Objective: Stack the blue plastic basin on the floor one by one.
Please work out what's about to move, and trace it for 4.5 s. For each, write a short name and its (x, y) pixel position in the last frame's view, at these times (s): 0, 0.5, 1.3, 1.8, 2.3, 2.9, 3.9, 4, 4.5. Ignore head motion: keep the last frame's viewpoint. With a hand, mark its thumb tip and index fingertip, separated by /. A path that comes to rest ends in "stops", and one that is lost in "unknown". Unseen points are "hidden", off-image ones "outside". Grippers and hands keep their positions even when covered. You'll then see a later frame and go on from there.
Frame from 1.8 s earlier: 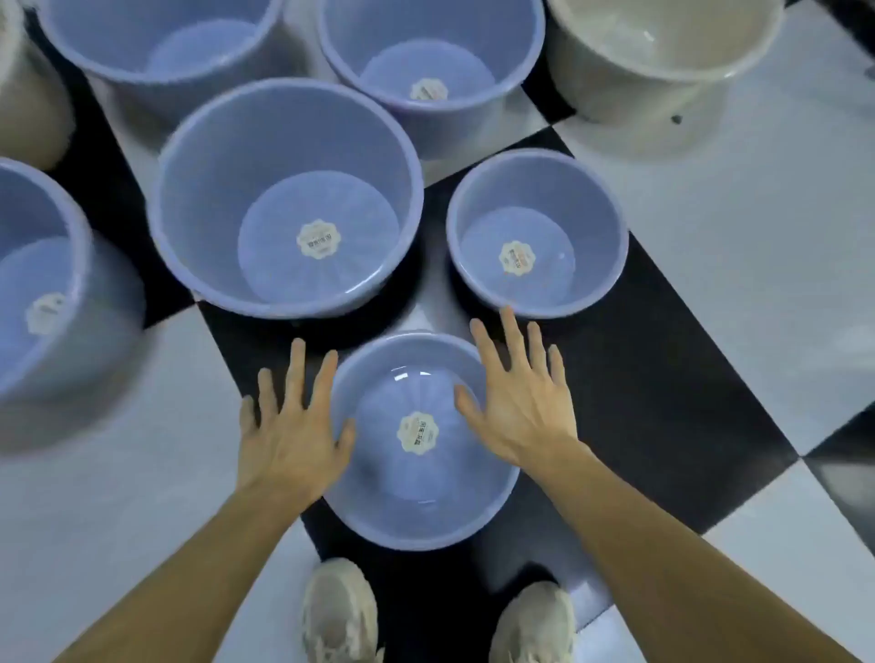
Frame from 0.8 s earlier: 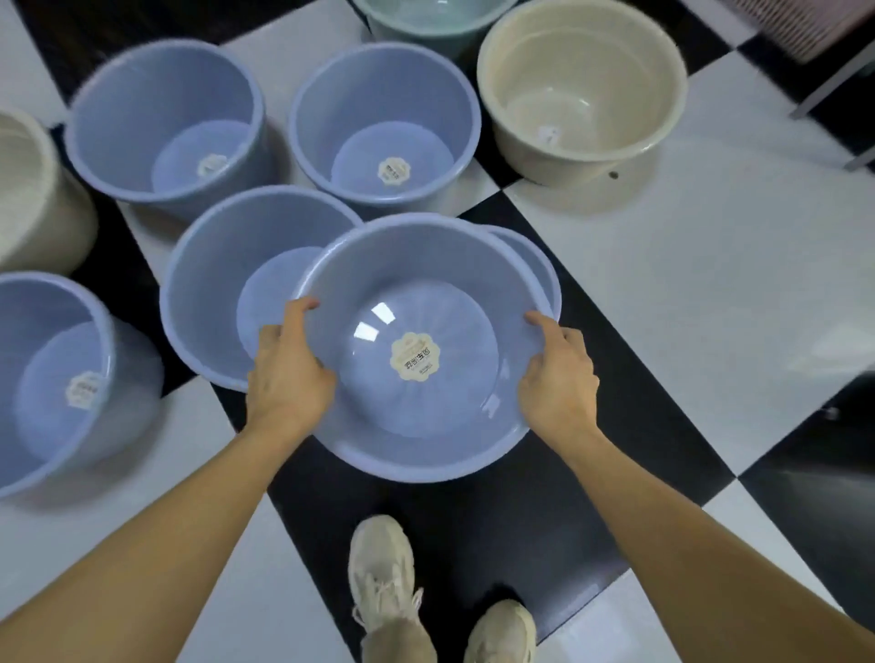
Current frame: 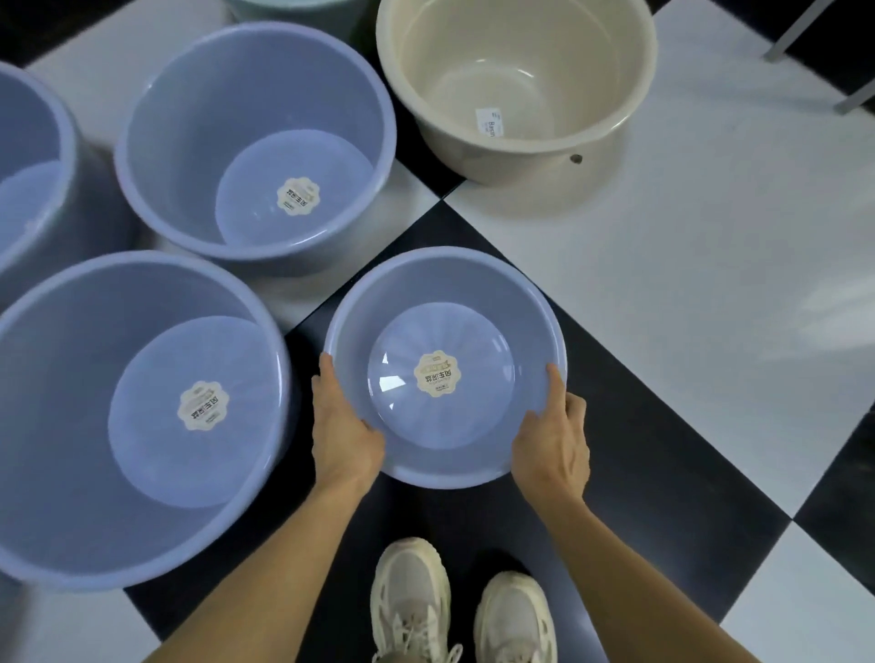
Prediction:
large blue plastic basin: outside outside outside outside outside outside (108, 431) stops
left hand: (374, 411)/(361, 342) (374, 458)/(341, 360) outside outside outside outside outside outside outside
right hand: (534, 411)/(553, 360) (494, 420)/(530, 344) outside outside outside outside (151, 487)/(207, 411) (80, 472)/(144, 390) outside

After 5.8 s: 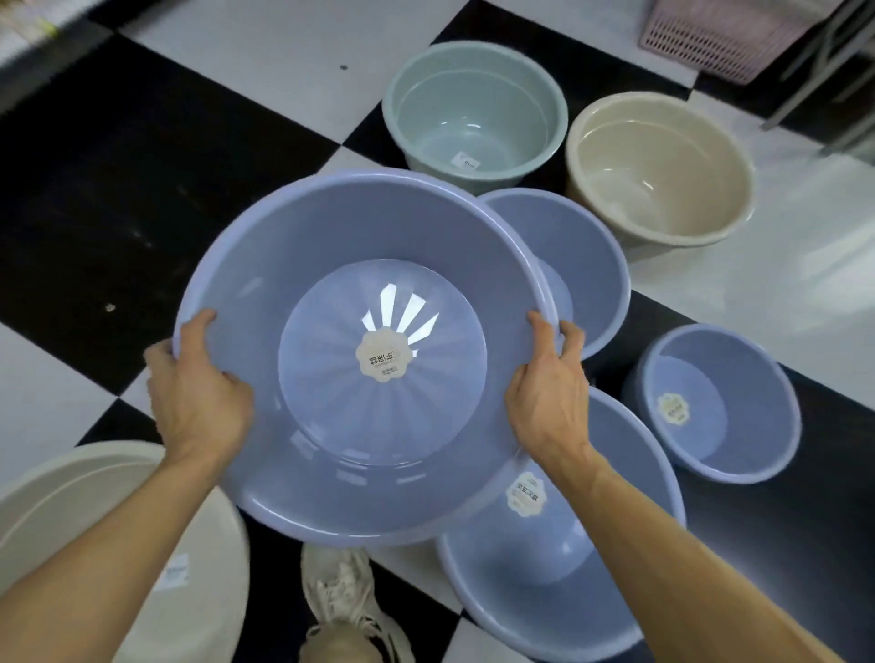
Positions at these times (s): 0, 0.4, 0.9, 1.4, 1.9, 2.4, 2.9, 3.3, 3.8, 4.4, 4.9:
large blue plastic basin: (369, 355) (546, 502) (566, 529) (544, 520) (544, 520) (544, 520) (544, 520) (544, 520) hidden hidden hidden
large blue plastic basin: (567, 267) (567, 267) (567, 267) (567, 267) (567, 267) (527, 269) (563, 257) (624, 428) (564, 520) (527, 518) (527, 518)
left hand: (220, 378)/(211, 309) (418, 509)/(416, 433) (478, 522)/(471, 448) (499, 499)/(489, 436) (479, 303)/(476, 263) (445, 265)/(453, 235) (449, 236)/(451, 194) (482, 425)/(486, 353) (499, 512)/(480, 448) (562, 450)/(566, 386) (688, 399)/(684, 349)
right hand: (533, 373)/(532, 315) (722, 537)/(733, 477) (698, 588)/(729, 537) (666, 554)/(685, 492) (596, 354)/(615, 323) (593, 323)/(610, 317) (706, 325)/(714, 299) (819, 573)/outside (711, 641)/(758, 617) (708, 540)/(752, 518) (808, 444)/(825, 416)

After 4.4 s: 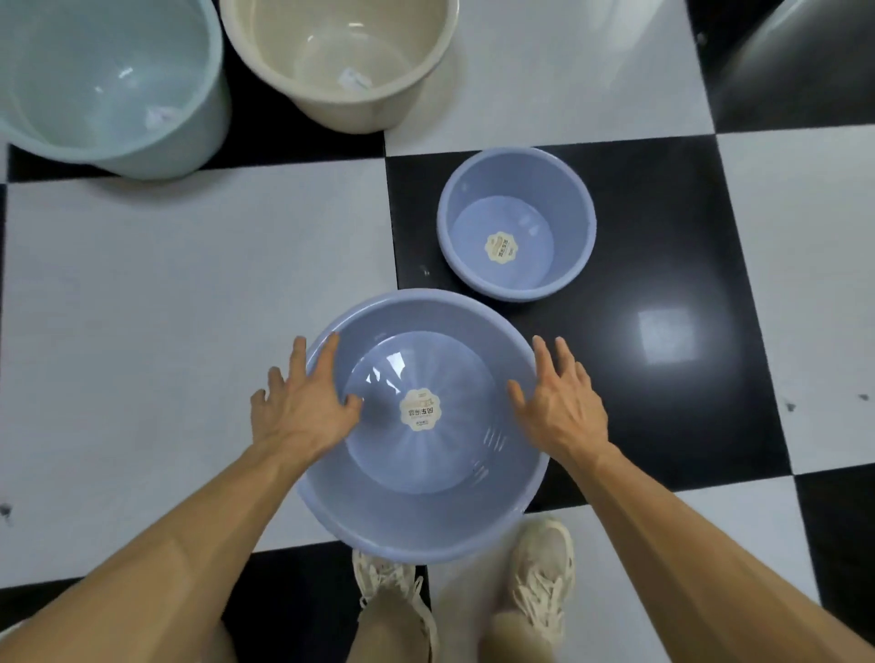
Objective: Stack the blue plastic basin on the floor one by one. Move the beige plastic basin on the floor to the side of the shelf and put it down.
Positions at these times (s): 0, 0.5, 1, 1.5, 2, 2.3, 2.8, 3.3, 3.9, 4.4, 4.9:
small blue plastic basin: (517, 223) (517, 223) (513, 227) (480, 205) (428, 406) (416, 417) (428, 441) stops
beige plastic basin: (339, 44) (339, 44) (339, 44) (339, 44) (339, 44) (339, 44) (339, 44) (339, 44) (339, 44) (346, 7) outside
left hand: (353, 390)/(328, 328) (461, 257)/(436, 210) (461, 257)/(448, 235) (404, 243)/(379, 189) (371, 495)/(327, 435) (373, 493)/(335, 445) (429, 353)/(370, 329) (406, 83)/(334, 39) (340, 50)/(298, 28) (301, 62)/(273, 56) outside
right hand: (511, 379)/(542, 334) (575, 231)/(582, 194) (577, 210)/(568, 191) (589, 163)/(568, 130) (532, 377)/(500, 333) (490, 396)/(471, 350) (492, 288)/(476, 249) outside outside outside outside

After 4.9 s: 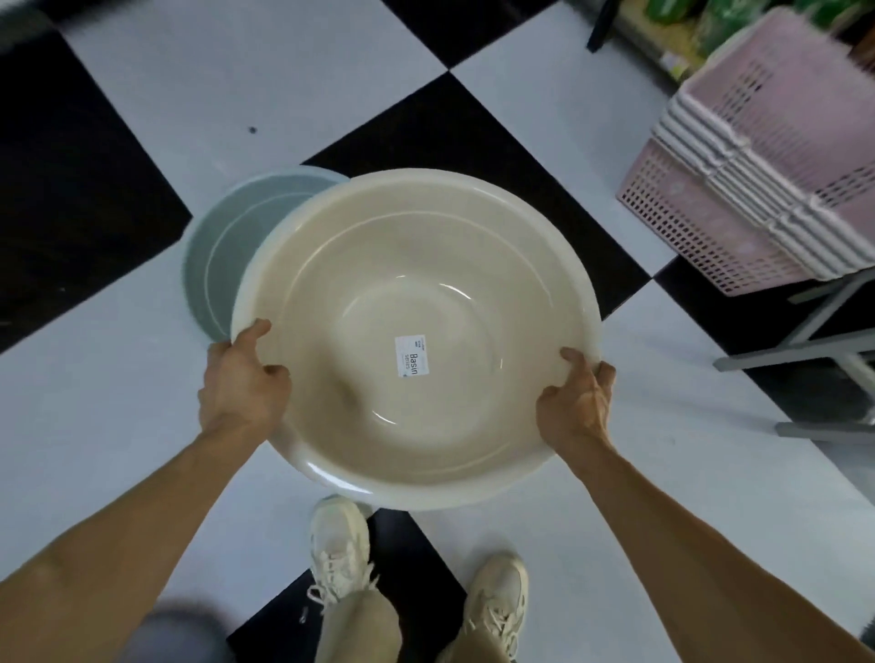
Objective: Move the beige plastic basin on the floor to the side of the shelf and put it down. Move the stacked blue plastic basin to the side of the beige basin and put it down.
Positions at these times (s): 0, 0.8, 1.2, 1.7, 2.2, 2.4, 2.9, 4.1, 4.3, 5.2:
beige plastic basin: (416, 339) (284, 270) (275, 265) (21, 284) outside outside outside outside stops
left hand: (268, 368)/(262, 317) (202, 303)/(179, 287) (186, 309)/(171, 287) outside outside outside outside outside outside outside
right hand: (559, 390)/(564, 346) (376, 281)/(376, 250) (365, 253)/(362, 229) (129, 210)/(120, 177) outside outside outside outside outside outside

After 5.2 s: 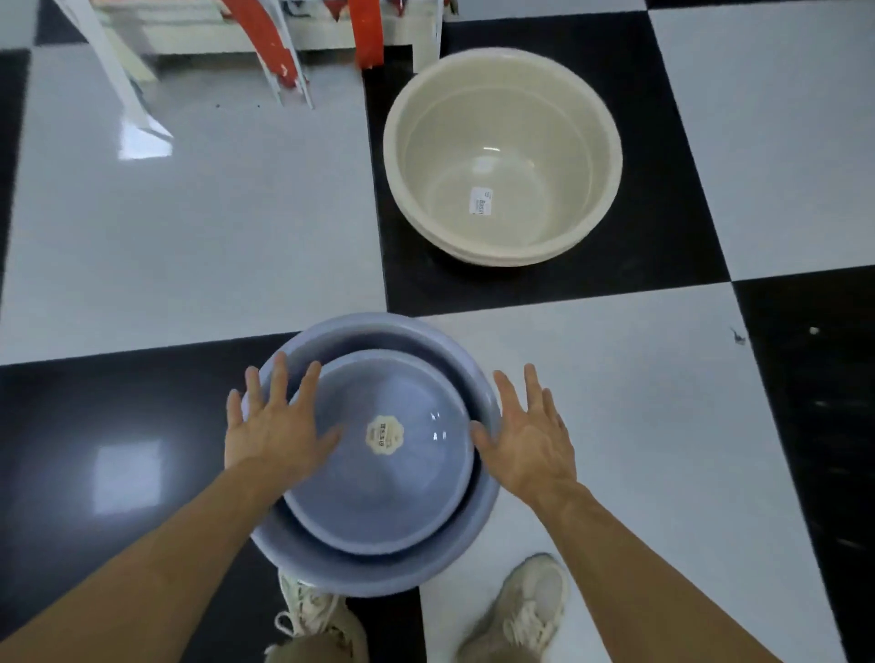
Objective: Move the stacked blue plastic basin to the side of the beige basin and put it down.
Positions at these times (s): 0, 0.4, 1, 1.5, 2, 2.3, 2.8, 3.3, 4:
small blue plastic basin: (376, 451) (383, 449) (383, 435) (431, 181) (538, 59) (525, 111) (521, 121) (491, 122) (272, 118)
large blue plastic basin: (372, 455) (365, 455) (361, 446) (413, 140) (540, 23) (524, 94) (515, 116) (488, 116) (265, 111)
left hand: (339, 420)/(311, 357) (294, 444)/(274, 414) (276, 424)/(250, 384) (293, 100)/(251, 63) (454, 4)/outside (458, 72)/(428, 44) (466, 126)/(472, 60) (432, 154)/(427, 80) (216, 154)/(206, 77)
right hand: (472, 419)/(501, 369) (451, 460)/(477, 432) (477, 446)/(493, 422) (577, 189)/(599, 170) (647, 67)/(666, 54) (609, 123)/(623, 115) (582, 131)/(609, 95) (541, 139)/(572, 105) (326, 129)/(360, 96)

